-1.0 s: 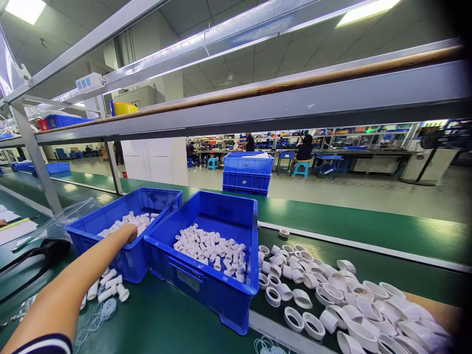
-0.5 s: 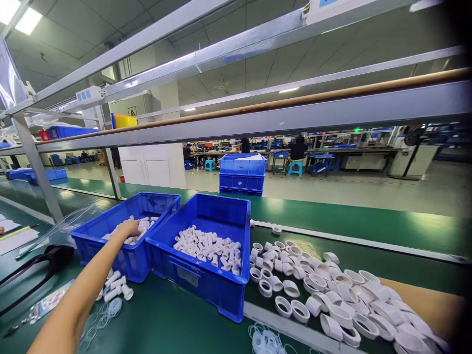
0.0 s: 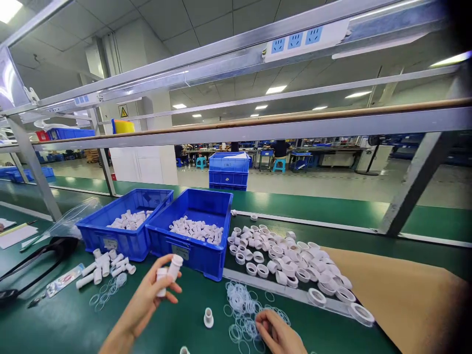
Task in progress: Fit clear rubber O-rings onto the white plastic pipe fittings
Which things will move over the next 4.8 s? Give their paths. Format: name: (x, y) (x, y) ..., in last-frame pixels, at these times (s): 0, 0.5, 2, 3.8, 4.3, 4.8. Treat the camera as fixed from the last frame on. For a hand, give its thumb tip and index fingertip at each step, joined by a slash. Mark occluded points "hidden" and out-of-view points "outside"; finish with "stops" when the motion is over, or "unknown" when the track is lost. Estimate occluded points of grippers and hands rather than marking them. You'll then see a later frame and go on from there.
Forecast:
white plastic pipe fitting: (175, 267) (231, 330) outside (254, 340) (256, 349) outside
white plastic pipe fitting: (162, 281) outside outside (232, 343) (235, 350) (236, 349)
left hand: (175, 273)/(174, 257) (230, 338)/(227, 312) (268, 353)/(262, 335) (256, 346)/(249, 339) (251, 345)/(250, 351) (245, 343)/outside
right hand: (258, 321)/(257, 326) (260, 324)/(256, 327) (268, 317)/(259, 312) (259, 339)/(258, 333) (262, 341)/(258, 337) (265, 351)/(252, 341)

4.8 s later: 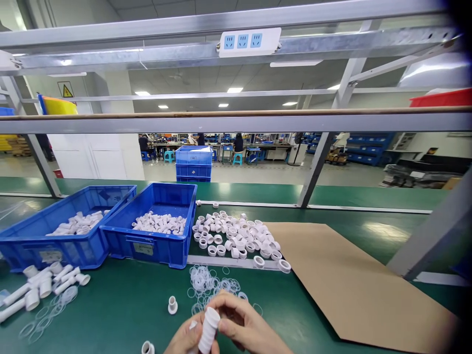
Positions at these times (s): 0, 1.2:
white plastic pipe fitting: (193, 326) (160, 342)
left hand: (200, 318)/(215, 330) (166, 321)/(175, 313)

